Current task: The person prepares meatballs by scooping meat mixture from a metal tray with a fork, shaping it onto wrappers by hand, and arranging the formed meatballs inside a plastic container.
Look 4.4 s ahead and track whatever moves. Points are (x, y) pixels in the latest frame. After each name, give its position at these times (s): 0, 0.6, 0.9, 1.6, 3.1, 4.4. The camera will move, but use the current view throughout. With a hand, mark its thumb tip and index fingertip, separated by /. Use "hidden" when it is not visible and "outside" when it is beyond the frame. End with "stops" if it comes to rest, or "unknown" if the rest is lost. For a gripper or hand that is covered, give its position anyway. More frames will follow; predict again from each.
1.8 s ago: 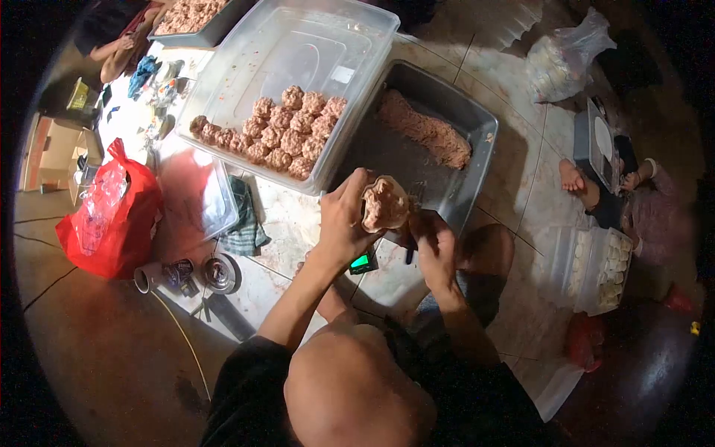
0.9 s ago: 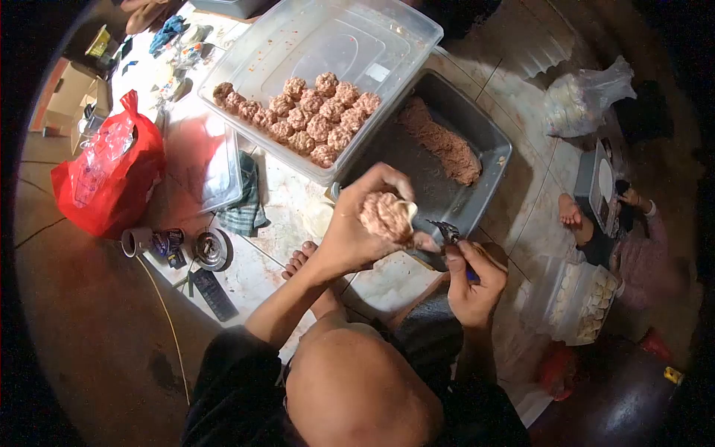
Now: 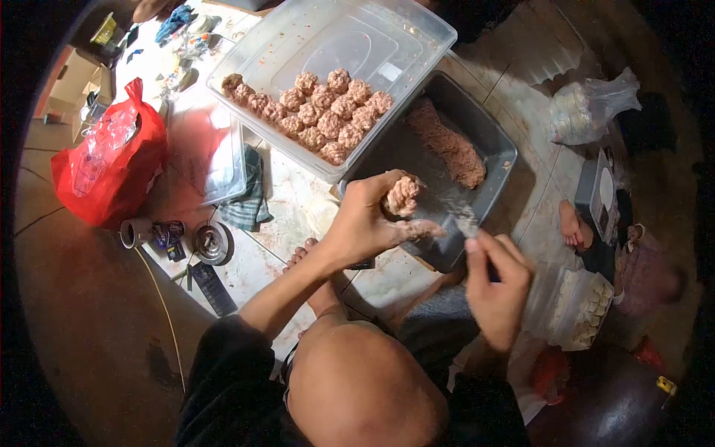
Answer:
metal fork with blue handle: (473, 232) (443, 220) (461, 130) (433, 235) (439, 197) (413, 197)
meatball in a round wrapper: (401, 197) (397, 199) (403, 222) (405, 219) (384, 207) (312, 68)
left hand: (433, 224)/(404, 208) (398, 200)/(389, 188) (436, 238)/(421, 226) (408, 230)/(399, 211) (411, 208)/(391, 204) (321, 237)/(328, 214)
right hand: (472, 244)/(474, 236) (449, 225)/(452, 229) (466, 140)/(469, 138) (447, 244)/(449, 239) (452, 201)/(452, 201) (278, 41)/(313, 56)

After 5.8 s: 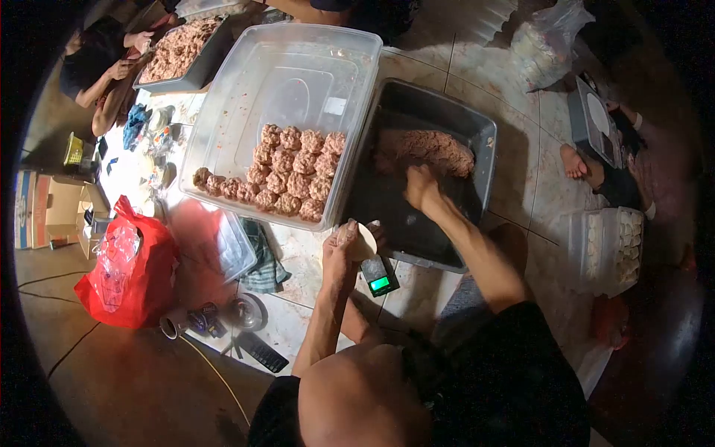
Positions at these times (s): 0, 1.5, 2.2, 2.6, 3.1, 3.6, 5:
metal fork with blue handle: hidden (422, 238) (453, 216) (404, 204) (440, 225) (452, 249) (424, 260)
meatball in a round wrapper: (363, 240) (374, 226) (372, 237) (392, 246) (378, 228) (378, 240) (390, 231)
left hand: (354, 224)/(366, 224) (337, 213)/(377, 203) (340, 216)/(372, 207) (405, 255)/(400, 235) (415, 234)/(388, 218) (424, 247)/(384, 210) (396, 238)/(380, 236)
right hand: (407, 187)/(409, 179) (432, 257)/(428, 247) (427, 234)/(434, 220) (416, 221)/(419, 208) (451, 237)/(447, 229) (453, 262)/(450, 251) (429, 266)/(434, 262)

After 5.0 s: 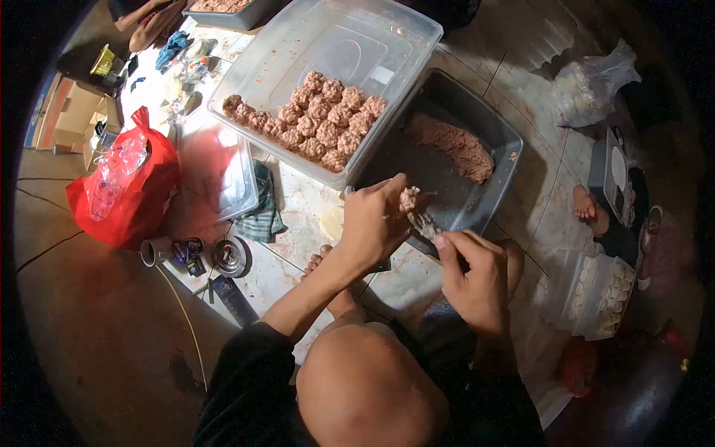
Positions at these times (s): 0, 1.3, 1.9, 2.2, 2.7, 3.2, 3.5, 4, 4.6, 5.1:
metal fork with blue handle: (436, 235) (433, 232) (444, 181) (437, 211) (430, 221) (430, 221) (430, 221) (428, 215) (426, 209) (423, 187)
meatball in a round wrapper: (408, 200) (405, 213) (416, 228) (363, 205) (378, 211) (420, 210) (373, 166) (309, 126) (272, 105) (272, 105)
left hand: (411, 209)/(397, 201) (425, 236)/(412, 223) (446, 227)/(412, 235) (404, 216)/(385, 209) (407, 231)/(387, 222) (439, 241)/(417, 199) (349, 246)/(325, 206) (340, 235)/(342, 221) stops
right hand: (441, 240)/(445, 239) (444, 239)/(448, 240) (448, 190)/(457, 202) (440, 208)/(442, 208) (437, 202)/(441, 190) (428, 258)/(438, 199) (330, 180)/(317, 141) (225, 100)/(261, 100) (428, 218)/(436, 217) (415, 159)/(416, 157)

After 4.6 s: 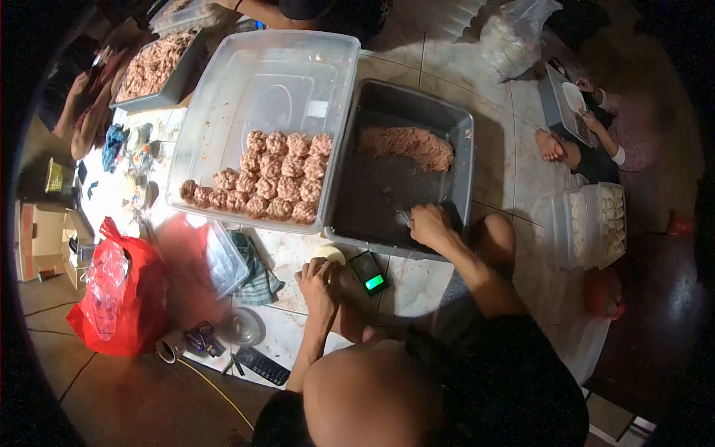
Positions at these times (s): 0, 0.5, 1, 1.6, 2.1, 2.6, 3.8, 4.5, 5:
metal fork with blue handle: (404, 216) (393, 198) (380, 177) (421, 209) (404, 211) (424, 227) (400, 243) (453, 187) (432, 225)
meatball in a round wrapper: hidden (328, 259) (342, 264) (350, 256) (352, 233) (366, 219) stops
left hand: (336, 269)/(335, 264) (332, 272)/(330, 263) (321, 252)/(338, 241) (337, 244)/(346, 232) (327, 224)/(349, 210) (337, 207)/(365, 196) (325, 221)/(366, 207) (396, 227)/(384, 212) (399, 227)/(378, 217)
right hand: (410, 224)/(417, 219) (376, 172)/(376, 169) (389, 186)/(384, 176) (433, 213)/(424, 199) (426, 224)/(412, 211) (441, 237)/(429, 231) (417, 251)/(409, 237) (452, 208)/(447, 199) (455, 226)/(447, 218)

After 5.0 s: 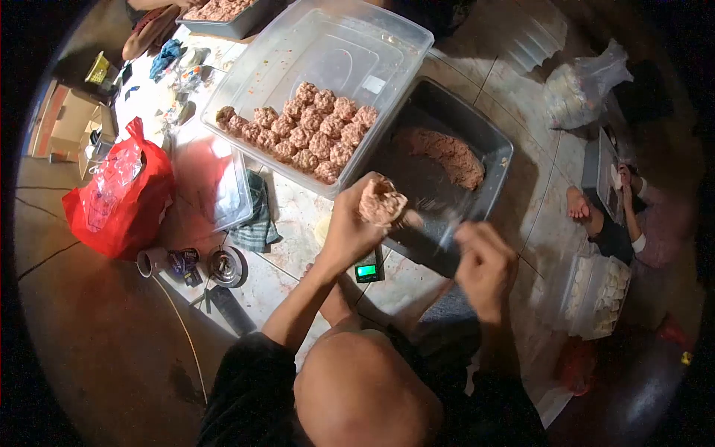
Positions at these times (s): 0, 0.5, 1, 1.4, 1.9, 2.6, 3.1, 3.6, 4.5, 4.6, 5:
metal fork with blue handle: (445, 227) (450, 245) (444, 240) (433, 245) (438, 236) (415, 237) hidden hidden (404, 248) (408, 244) (445, 218)
meatball in a round wrapper: (382, 202) (378, 216) (389, 208) (404, 221) (386, 219) (386, 211) (368, 220) (360, 219) (371, 230) (376, 223) (371, 253)
left hand: (413, 216)/(397, 200) (414, 227)/(396, 203) (435, 239)/(410, 214) (398, 232)/(401, 210) (412, 232)/(394, 215) (386, 218)/(381, 207) (401, 231)/(382, 225) (398, 237)/(381, 225) (387, 207)/(372, 187) (391, 194)/(374, 180) (393, 265)/(386, 250)
right hand: (466, 236)/(461, 226) (450, 259)/(445, 251) (438, 262)/(429, 255) (444, 249)/(447, 253) (454, 222)/(458, 228) (427, 242)/(432, 245) (438, 190)/(440, 195) (439, 167)/(441, 171) (412, 255)/(421, 261) (423, 252)/(426, 253) (452, 221)/(458, 227)

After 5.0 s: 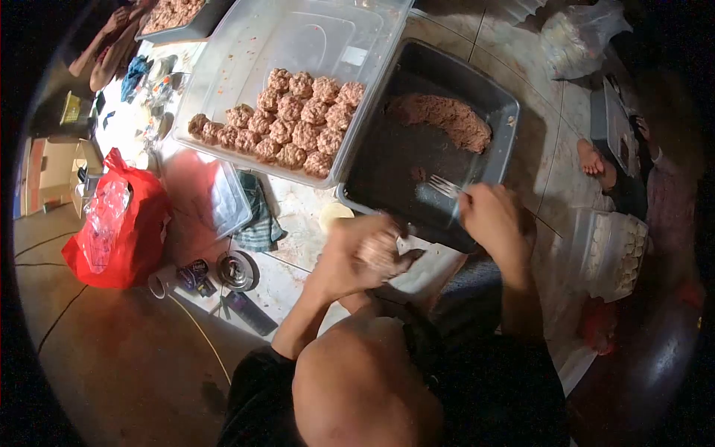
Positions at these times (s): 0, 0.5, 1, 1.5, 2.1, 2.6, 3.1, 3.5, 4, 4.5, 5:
metal fork with blue handle: (456, 192) (432, 185) (424, 173) (422, 121) hidden hidden (431, 151) (398, 197) (412, 197) (436, 205) (443, 196)
meatball in a round wrapper: (379, 249) (344, 240) (344, 236) (370, 236) (373, 234) (373, 234) (373, 234) (373, 234) hidden hidden hidden
meatball in a round wrapper: hidden hidden hidden hidden hidden (342, 222) (355, 212) (354, 213) (383, 189) (382, 189) (394, 196)
left hand: (404, 259)/(394, 244) (386, 246)/(365, 239) (367, 242)/(357, 228) (381, 248)/(368, 216) (334, 231)/(336, 220) (330, 211)/(335, 199) (351, 194)/(365, 195) (344, 199)/(356, 197) (337, 171)/(388, 161) (337, 170)/(389, 165) (353, 169)/(398, 171)
right hand: (463, 196)/(471, 201) (440, 187)/(446, 189) (434, 178)/(437, 180) (431, 129)/(432, 132) (411, 118)/(411, 115) (423, 153)/(422, 146) (435, 167)/(437, 162) (409, 207)/(393, 194) (418, 210)/(423, 215) (449, 215)/(449, 219) (455, 208)/(457, 211)

